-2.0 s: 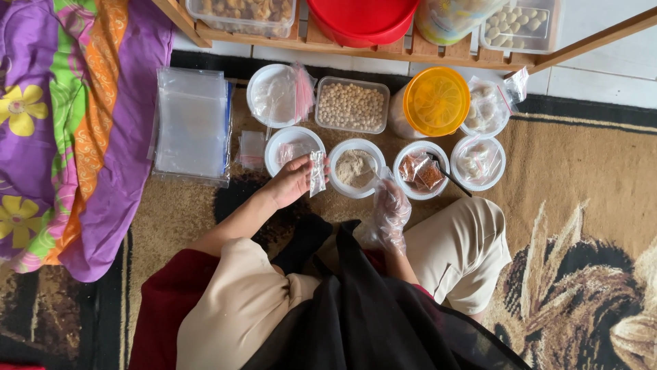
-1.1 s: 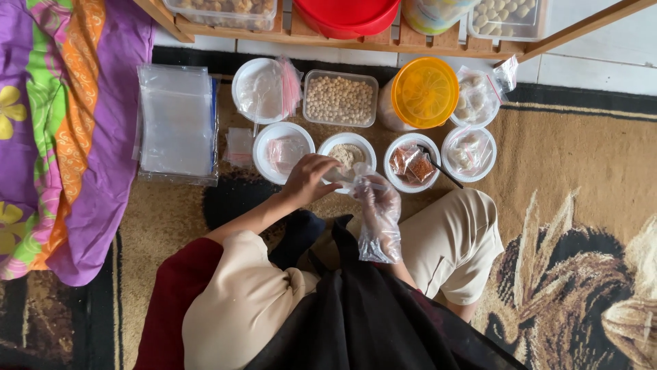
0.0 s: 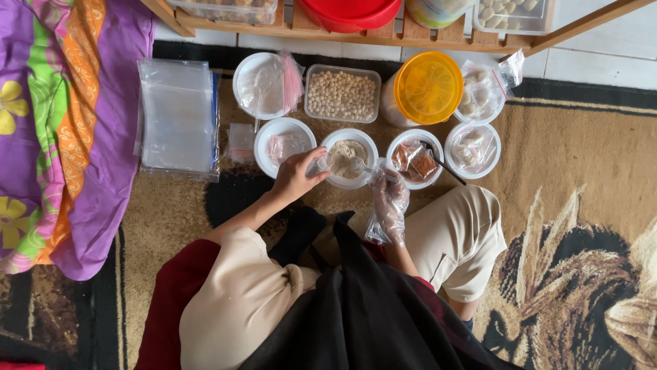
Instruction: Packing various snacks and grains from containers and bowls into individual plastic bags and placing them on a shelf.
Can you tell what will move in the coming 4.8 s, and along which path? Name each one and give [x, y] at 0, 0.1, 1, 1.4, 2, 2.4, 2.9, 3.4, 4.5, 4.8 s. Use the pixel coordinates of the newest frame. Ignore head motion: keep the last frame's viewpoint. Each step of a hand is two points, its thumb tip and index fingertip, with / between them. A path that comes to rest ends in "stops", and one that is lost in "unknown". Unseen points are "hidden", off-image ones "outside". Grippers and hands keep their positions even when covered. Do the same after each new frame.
small clear zip bag: [319, 165] [320, 167] [321, 168] [322, 170] [322, 170] [325, 168] [329, 170] [332, 171] [322, 166] [317, 165]
clear plastic spoon: [363, 168] [364, 169] [363, 168] [364, 170] [365, 171] [368, 169] [354, 174] [341, 178] [370, 169] [370, 167]
left hand: [330, 174]/[327, 149] [331, 176]/[327, 150] [328, 178]/[330, 150] [327, 180]/[330, 150] [326, 180]/[330, 151] [329, 177]/[335, 146] [334, 179]/[339, 149] [337, 180]/[343, 152] [317, 156]/[314, 139] [317, 156]/[316, 141]
right hand: [376, 172]/[380, 170] [375, 171]/[377, 170] [383, 169]/[382, 169] [383, 167]/[380, 168] [387, 167]/[387, 169] [397, 171]/[395, 171] [378, 173]/[377, 175] [346, 200]/[343, 193] [378, 177]/[381, 171] [385, 176]/[386, 172]

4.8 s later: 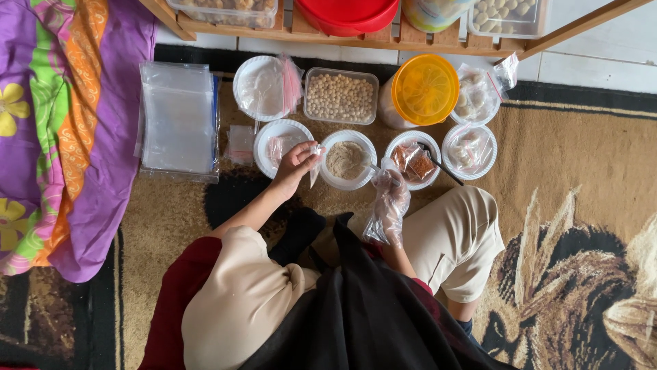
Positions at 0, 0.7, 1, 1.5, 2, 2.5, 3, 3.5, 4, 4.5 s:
small clear zip bag: [316, 164] [318, 167] [318, 168] [319, 168] [319, 169] [320, 168] [320, 168] [328, 173] [323, 169] [321, 163]
clear plastic spoon: [369, 165] [369, 165] [368, 163] [368, 164] [368, 165] [368, 166] [359, 168] [340, 179] [344, 177] [365, 167]
left hand: [316, 155]/[315, 141] [331, 177]/[323, 153] [330, 178]/[325, 153] [328, 178]/[326, 154] [328, 179]/[326, 154] [328, 178]/[327, 152] [329, 179]/[328, 148] [333, 182]/[333, 153] [334, 182]/[321, 143] [325, 169]/[310, 133]
right hand: [383, 174]/[384, 170] [395, 168]/[393, 167] [394, 168]/[392, 166] [395, 168]/[394, 166] [391, 169]/[389, 168] [393, 169]/[390, 169] [387, 170]/[385, 173] [356, 185]/[354, 183] [361, 200]/[360, 192] [371, 175]/[373, 171]

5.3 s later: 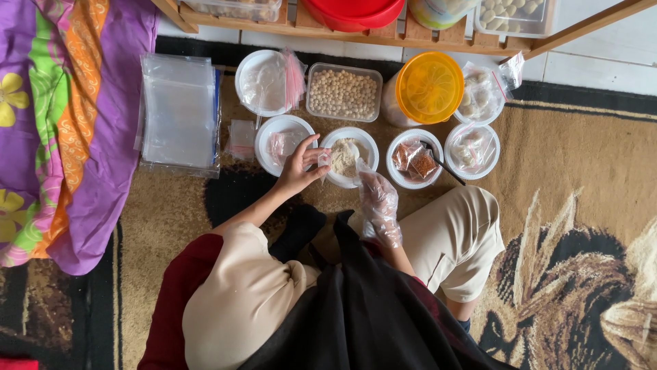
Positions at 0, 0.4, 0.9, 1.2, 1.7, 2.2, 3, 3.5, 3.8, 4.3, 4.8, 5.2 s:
clear plastic spoon: [360, 166] [368, 163] [368, 161] [368, 163] [370, 163] [355, 171] [361, 167] [360, 162] [358, 164] [347, 170] [344, 166] [363, 161]
left hand: [330, 170]/[318, 134] [331, 172]/[319, 135] [333, 175]/[322, 136] [334, 176]/[325, 137] [330, 171]/[327, 135] [336, 175]/[334, 137] [336, 171]/[324, 132] [329, 160]/[318, 129] [326, 157]/[319, 129] [324, 158]/[316, 129] [327, 160]/[318, 130] [329, 163]/[320, 130]
right hand: [357, 181]/[353, 174] [374, 175]/[374, 170] [390, 166]/[386, 166] [387, 166]/[386, 166] [398, 170]/[399, 170] [379, 176]/[378, 176] [383, 190]/[379, 183] [368, 175]/[366, 173] [370, 177]/[369, 173] [360, 182]/[360, 179] [360, 176]/[358, 171] [375, 172]/[375, 166]

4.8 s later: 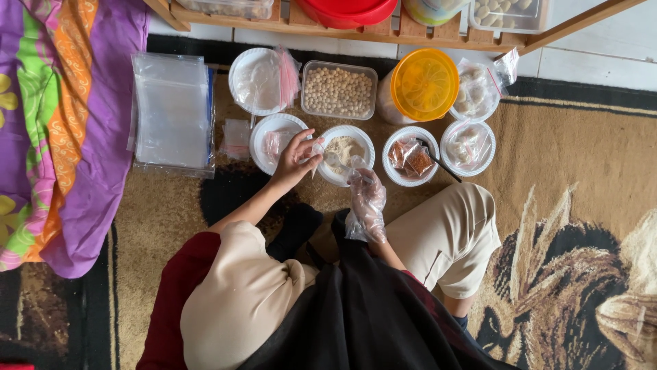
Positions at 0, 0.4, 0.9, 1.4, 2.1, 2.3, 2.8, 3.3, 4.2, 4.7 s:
small clear zip bag: [316, 155] [316, 155] [316, 158] [317, 159] [318, 159] [319, 160] [323, 164] [330, 166] [311, 160] [310, 158]
clear plastic spoon: [340, 164] [359, 160] [363, 160] [363, 162] [365, 160] [363, 160] [347, 169] [339, 173] [365, 162] [364, 163]
left hand: [323, 158]/[313, 128] [325, 162]/[315, 129] [328, 166]/[319, 131] [330, 169]/[323, 134] [328, 170]/[325, 136] [330, 171]/[327, 138] [334, 176]/[334, 142] [338, 177]/[337, 147] [298, 155]/[319, 125] [301, 160]/[318, 127]
right hand: [356, 174]/[354, 170] [371, 171]/[371, 165] [385, 166]/[380, 165] [385, 166]/[385, 165] [393, 170]/[393, 169] [393, 170]/[391, 171] [371, 175]/[368, 177] [353, 200]/[349, 190] [379, 169]/[378, 169] [364, 174]/[366, 169]

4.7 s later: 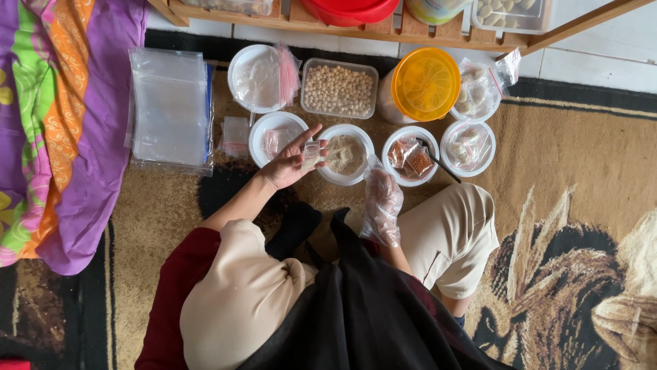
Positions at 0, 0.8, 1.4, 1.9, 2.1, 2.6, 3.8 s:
clear plastic spoon: [364, 161] [350, 165] [340, 172] [363, 166] [363, 171] [356, 171] [364, 163]
right hand: [364, 173]/[367, 167] [354, 175]/[350, 171] [352, 183]/[347, 177] [377, 182]/[374, 177] [375, 183]/[375, 180] [372, 181]/[371, 179] [381, 175]/[384, 172]

